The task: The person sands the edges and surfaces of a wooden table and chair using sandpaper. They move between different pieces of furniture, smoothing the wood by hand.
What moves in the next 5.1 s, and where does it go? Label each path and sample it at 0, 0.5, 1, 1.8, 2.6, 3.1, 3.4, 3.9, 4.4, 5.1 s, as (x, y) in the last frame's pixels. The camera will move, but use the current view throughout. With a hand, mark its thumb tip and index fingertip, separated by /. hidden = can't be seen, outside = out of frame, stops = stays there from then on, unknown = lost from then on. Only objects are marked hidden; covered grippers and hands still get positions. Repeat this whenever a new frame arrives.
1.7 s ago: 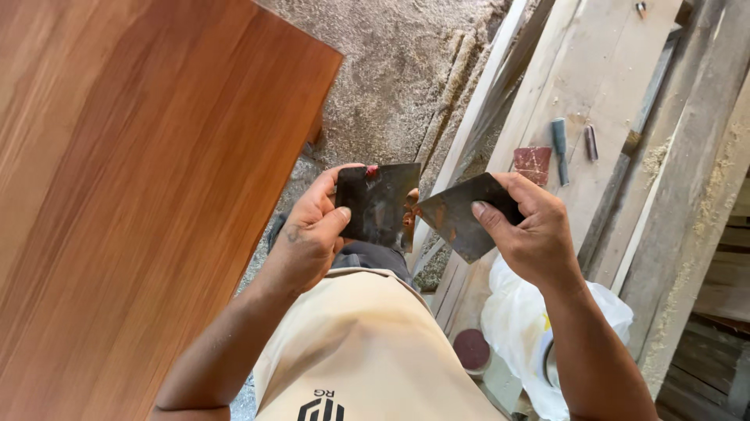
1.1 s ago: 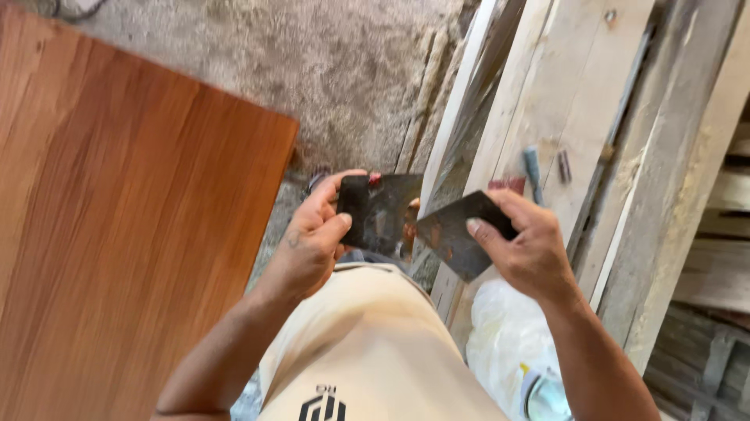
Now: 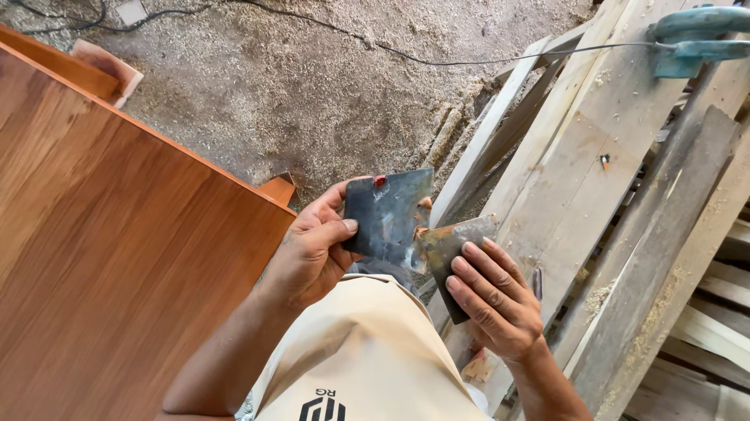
metal scraper with red dab and putty: (388, 218) (389, 200) (399, 210) (405, 210) (397, 208) (415, 181) (443, 167) (418, 79) outside outside
plain metal scraper blade: (462, 260) (519, 247) (492, 232) (489, 232) (484, 261) (545, 206) (527, 191) (503, 104) outside outside
left hand: (357, 221)/(373, 185) (359, 201)/(377, 160) (364, 213)/(394, 169) (372, 213)/(397, 170) (364, 206)/(387, 164) (385, 189)/(395, 149) (415, 182)/(417, 141) (384, 101)/(386, 57) outside outside
right hand: (456, 288)/(451, 275) (540, 252)/(545, 231) (501, 226)/(503, 205) (497, 228)/(497, 209) (499, 287)/(476, 280) (578, 222)/(569, 202) (539, 212)/(548, 190) (525, 133)/(524, 119) outside outside

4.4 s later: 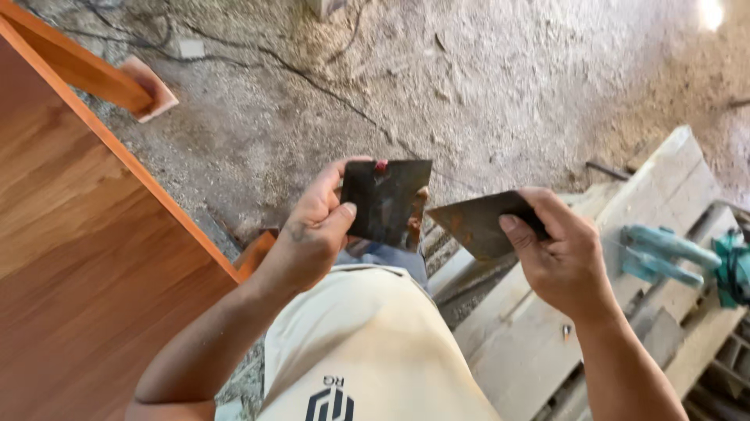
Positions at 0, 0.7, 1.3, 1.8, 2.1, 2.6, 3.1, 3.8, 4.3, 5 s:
metal scraper with red dab and putty: (386, 202) (406, 131) (451, 77) (431, 94) (397, 79) (287, 6) outside outside (102, 18) (111, 51)
plain metal scraper blade: (486, 223) (498, 137) (539, 85) (518, 78) (463, 58) outside outside outside outside (123, 24)
left hand: (354, 207)/(376, 167) (381, 146)/(391, 102) (431, 84)/(428, 33) (414, 107)/(410, 64) (380, 103)/(372, 63) (268, 24)/outside outside outside (105, 29)/(88, 21) (120, 62)/(89, 52)
right hand: (506, 219)/(507, 202) (515, 130)/(508, 115) (548, 110)/(531, 100) (531, 102)/(517, 98) (490, 55)/(475, 54) outside outside outside outside (130, 11)/(119, 14)

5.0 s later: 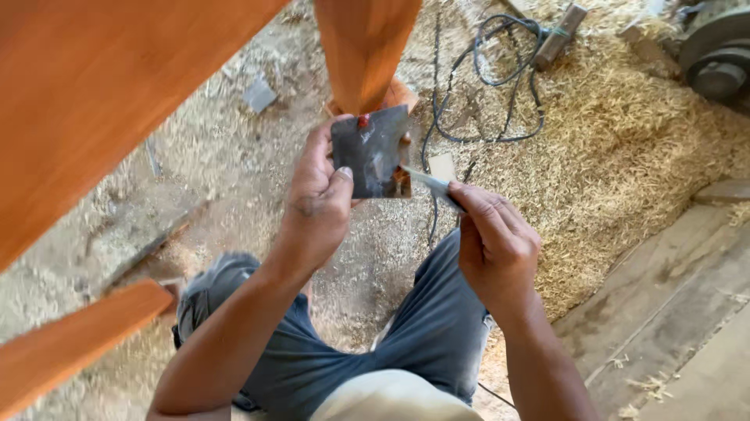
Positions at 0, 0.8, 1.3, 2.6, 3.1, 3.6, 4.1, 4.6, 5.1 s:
metal scraper with red dab and putty: (371, 153) (324, 123) (288, 115) (277, 112) (270, 115) (264, 116) (262, 119) (260, 122) (275, 124)
plain metal scraper blade: (436, 187) (441, 190) (449, 10) outside outside outside outside outside (416, 41)
left hand: (349, 168)/(357, 108) (300, 141)/(303, 86) (274, 133)/(270, 86) (261, 131)/(255, 84) (255, 133)/(238, 86) (249, 134)/(241, 86) (251, 136)/(246, 88) (257, 136)/(249, 90) (261, 141)/(254, 98)
right hand: (469, 202)/(456, 185) (476, 208)/(467, 184) (461, 101)/(480, 61) (381, 39)/outside (357, 42)/outside (345, 59)/outside (322, 80)/outside (300, 97)/(273, 22) (422, 119)/(458, 58)

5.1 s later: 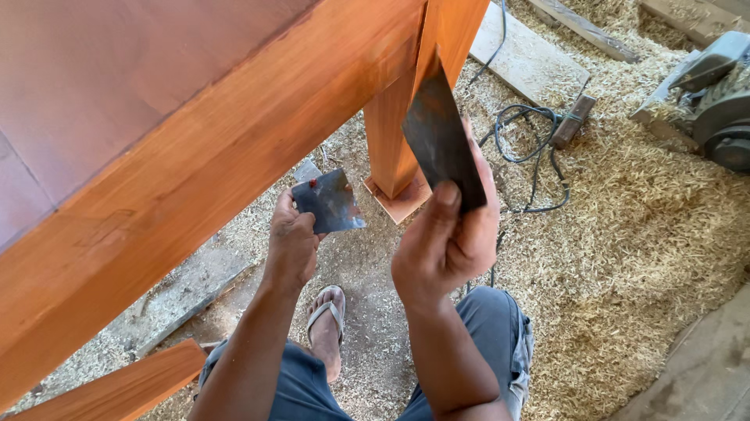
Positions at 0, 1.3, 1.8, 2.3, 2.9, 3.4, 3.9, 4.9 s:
metal scraper with red dab and putty: (327, 202) (316, 204) (322, 203) (337, 210) (385, 218) (416, 212) (404, 219) (287, 387)
plain metal scraper blade: (443, 138) (407, 96) (361, 130) (435, 226) (521, 245) (540, 245) (530, 234) (408, 228)
left hand: (315, 216)/(312, 183) (303, 219)/(300, 183) (312, 216)/(311, 181) (324, 222)/(319, 189) (367, 220)/(369, 196) (398, 212)/(405, 191) (385, 226)/(389, 200) (310, 391)/(236, 330)
right hand: (450, 187)/(473, 147) (408, 144)/(430, 98) (376, 177)/(373, 136) (465, 236)/(462, 212) (540, 256)/(526, 237) (560, 253)/(551, 235) (549, 240)/(534, 224) (423, 224)/(412, 215)

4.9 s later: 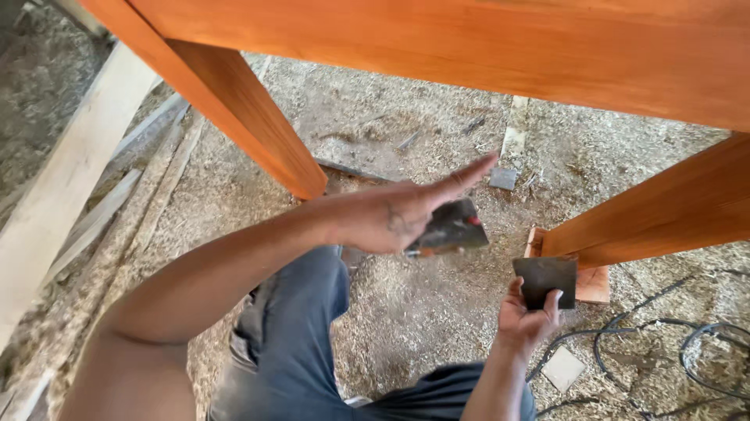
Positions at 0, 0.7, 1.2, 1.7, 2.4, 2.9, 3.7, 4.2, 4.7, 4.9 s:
metal scraper with red dab and putty: (450, 227) hidden hidden (170, 28) hidden hidden (336, 161) (367, 267) (361, 255) (360, 245)
plain metal scraper blade: (545, 283) (522, 318) (419, 335) (396, 316) (367, 332) (382, 320) (480, 335) (520, 342) (495, 266) (493, 257)
left hand: (441, 252)/(495, 156) (310, 95)/(376, 20) (225, 115)/(247, 48) (188, 66)/outside (249, 120)/(219, 66) (223, 102)/(194, 43) (339, 181)/(345, 153) (354, 262)/(368, 266) (344, 267)/(359, 257) (341, 260)/(354, 252)
right hand: (562, 294)/(558, 280) (529, 340)/(532, 320) (425, 355)/(441, 332) (392, 336)/(410, 313) (360, 358)/(379, 334) (373, 347)/(383, 327) (454, 387)/(459, 379) (534, 372)/(534, 357) (512, 280)/(500, 268) (512, 275)/(502, 263)

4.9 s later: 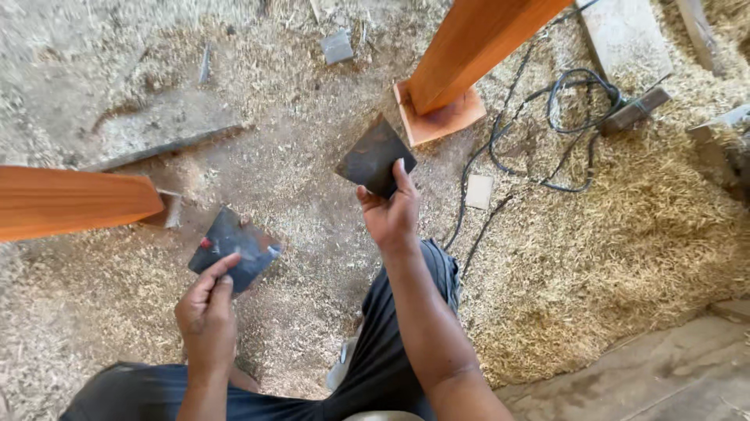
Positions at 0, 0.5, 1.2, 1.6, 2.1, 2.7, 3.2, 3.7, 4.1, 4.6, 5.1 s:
metal scraper with red dab and putty: (234, 250) (376, 275) (570, 200) (519, 193) (389, 173) (372, 135) (373, 133) (352, 117) (353, 145) (354, 173) hidden
plain metal scraper blade: (376, 157) (526, 188) (646, 249) (653, 227) (667, 140) outside outside outside outside (611, 146) hidden
left hand: (227, 282)/(234, 262) (337, 304)/(364, 293) (528, 202)/(554, 205) (475, 202)/(501, 203) (371, 180)/(383, 186) (356, 141)/(360, 151) (359, 140)/(357, 150) (339, 130)/(339, 143) (365, 143)/(358, 140) (346, 155)/(360, 165) outside
right hand: (403, 163)/(387, 156) (551, 198)/(539, 181) (656, 263)/(650, 246) (685, 249)/(675, 214) (704, 186)/(708, 139) (662, 29)/outside outside unknown

